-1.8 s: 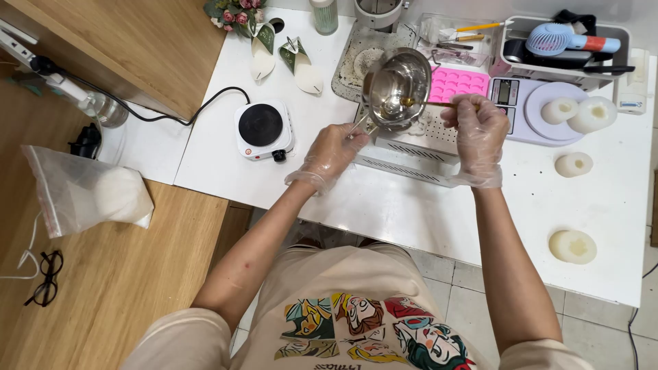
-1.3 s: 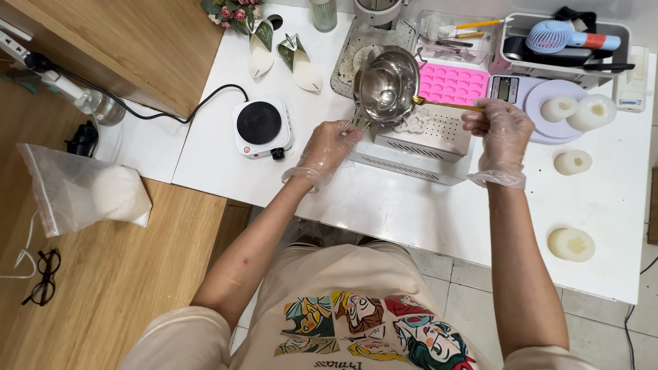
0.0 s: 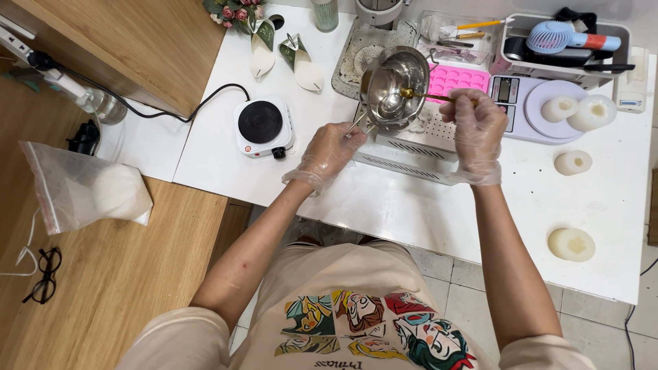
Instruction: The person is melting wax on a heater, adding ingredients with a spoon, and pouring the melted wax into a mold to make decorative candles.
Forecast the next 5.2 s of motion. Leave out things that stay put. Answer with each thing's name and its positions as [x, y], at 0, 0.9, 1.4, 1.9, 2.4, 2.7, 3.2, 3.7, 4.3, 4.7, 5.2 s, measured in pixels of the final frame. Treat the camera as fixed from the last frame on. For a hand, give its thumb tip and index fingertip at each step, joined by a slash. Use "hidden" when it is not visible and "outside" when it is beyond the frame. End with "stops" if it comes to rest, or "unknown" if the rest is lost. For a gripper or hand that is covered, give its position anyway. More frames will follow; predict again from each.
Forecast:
stainless steel melting pot: [397, 86] [375, 83] [386, 87] [397, 89] [381, 84] [382, 85] [401, 91] [379, 84] [381, 86] [393, 90] [389, 93]
small gold spoon: [433, 97] [452, 122] [451, 108] [422, 111] [452, 122] [454, 124] [428, 107] [447, 113] [455, 121] [428, 107] [440, 112]
left hand: [365, 138]/[360, 137] [351, 133]/[347, 137] [357, 137]/[354, 138] [365, 140]/[361, 141] [355, 134]/[350, 135] [356, 135]/[351, 136] [367, 142]/[363, 143] [354, 134]/[349, 136] [355, 135]/[349, 137] [362, 139]/[357, 139] [360, 140]/[356, 141]
right hand: [460, 95]/[450, 96] [488, 125]/[480, 122] [492, 110]/[482, 109] [459, 106]/[448, 107] [489, 123]/[480, 123] [488, 126]/[479, 125] [460, 104]/[449, 105] [490, 116]/[480, 114] [493, 127]/[483, 124] [463, 106]/[453, 105] [483, 110]/[472, 110]

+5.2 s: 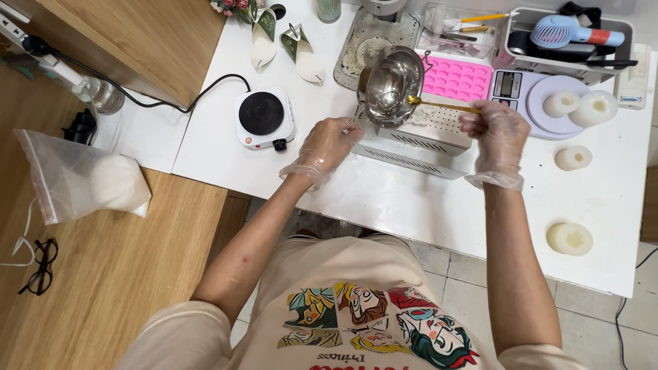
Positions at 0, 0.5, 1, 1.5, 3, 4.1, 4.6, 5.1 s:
stainless steel melting pot: [392, 85] [384, 83] [385, 82] [400, 84] [391, 82] [373, 82] [392, 83] [384, 83]
small gold spoon: [443, 106] [459, 115] [462, 105] [420, 107] [440, 99] [441, 114] [424, 94] [429, 101]
left hand: [362, 133]/[357, 134] [357, 132]/[352, 134] [357, 132]/[353, 133] [367, 136]/[362, 137] [361, 135]/[357, 134] [349, 131]/[342, 133] [361, 135]/[356, 134] [357, 132]/[350, 131]
right hand: [486, 105]/[476, 104] [495, 122]/[486, 119] [502, 112]/[492, 110] [457, 101]/[447, 102] [480, 100]/[470, 100] [475, 119]/[467, 116] [453, 92]/[444, 91] [470, 100]/[460, 100]

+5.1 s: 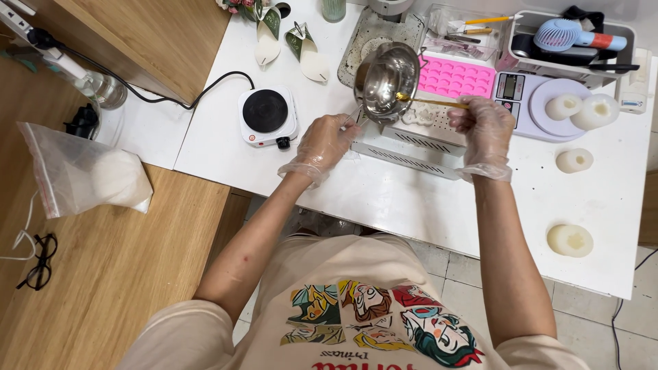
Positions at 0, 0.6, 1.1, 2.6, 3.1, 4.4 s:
stainless steel melting pot: [388, 82] [374, 78] [391, 82] [392, 81] [385, 81] [374, 78]
small gold spoon: [432, 102] [444, 113] [426, 93] [424, 92] [437, 103] [444, 109]
right hand: [473, 101]/[463, 101] [478, 116]/[469, 114] [458, 93]/[449, 92] [456, 90]/[447, 91] [478, 104]/[470, 102] [477, 111]/[468, 109]

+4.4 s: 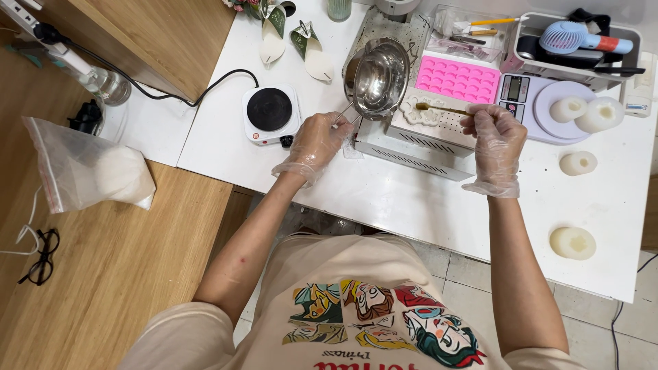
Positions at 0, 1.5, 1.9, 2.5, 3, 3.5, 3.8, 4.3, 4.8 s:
stainless steel melting pot: [377, 78] [397, 82] [377, 79] [377, 81] [373, 82] [284, 90] [256, 101] stops
small gold spoon: [447, 110] [437, 104] [450, 114] [457, 112] [405, 94] [307, 100] [273, 107] stops
left hand: [351, 128]/[345, 131] [366, 132]/[361, 131] [351, 128]/[345, 131] [352, 129]/[346, 132] [350, 129]/[349, 140] [278, 133]/[284, 137] [256, 137]/[260, 143] [210, 141]/[235, 148] [233, 212]/[244, 212]
right hand: [480, 112]/[471, 110] [479, 105]/[469, 104] [488, 119]/[480, 116] [498, 122]/[490, 116] [434, 94]/[426, 91] [400, 137]/[398, 124] [411, 186]/[406, 182] [415, 192]/[410, 188] [433, 197]/[431, 192]

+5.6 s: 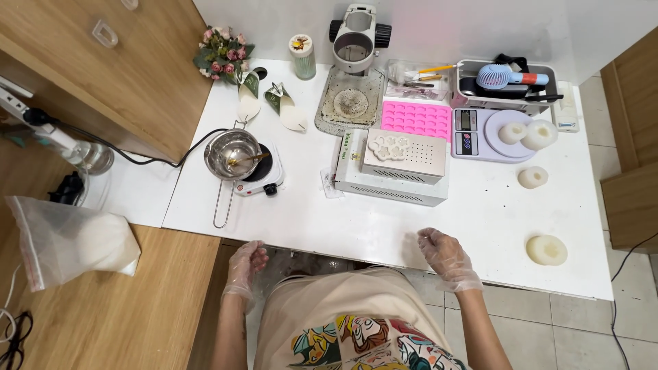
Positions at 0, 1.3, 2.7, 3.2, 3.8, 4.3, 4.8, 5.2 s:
yellow-handled scraper tool: [436, 69] [447, 65] [432, 141] [431, 140] [431, 139] [451, 148] [401, 146] [363, 147]
left hand: [254, 242]/[260, 244] [344, 247]/[310, 209] [344, 245]/[313, 204] [344, 244]/[313, 204] [344, 244]/[314, 203] [344, 244]/[314, 203] [332, 178]/[328, 165] [335, 142]/[333, 128]
right hand: [421, 240]/[421, 236] [449, 59]/[453, 57] [423, 140]/[420, 140] [421, 139]/[418, 140] [422, 137]/[420, 139] [457, 141]/[454, 145] [415, 142]/[411, 147] [379, 142]/[368, 148]

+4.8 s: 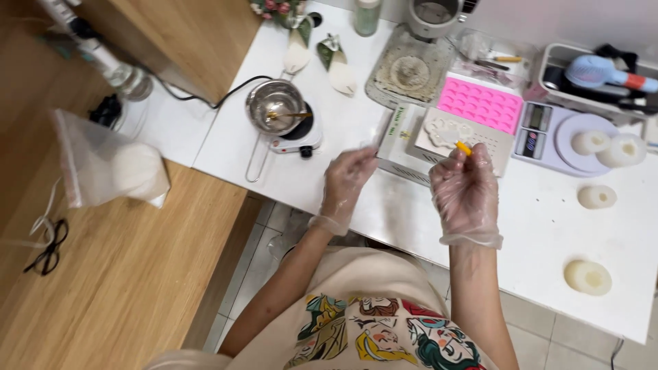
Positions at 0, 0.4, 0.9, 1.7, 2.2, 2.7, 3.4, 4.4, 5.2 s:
yellow-handled scraper tool: [467, 151] [425, 144] [419, 149] [470, 168] [520, 174] [496, 157] [487, 157] stops
left hand: [375, 165]/[373, 150] [395, 135]/[397, 118] [392, 135]/[395, 126] [279, 98]/[278, 97] [295, 88]/[287, 90] [347, 185]/[350, 181] [337, 201]/[339, 199] [338, 203]/[338, 201] [360, 193]/[360, 191]
right hand: [483, 148]/[477, 153] [442, 142]/[428, 146] [433, 148]/[420, 147] [482, 167]/[473, 170] [534, 177]/[528, 188] [489, 149]/[489, 150] [476, 152]/[476, 150] stops

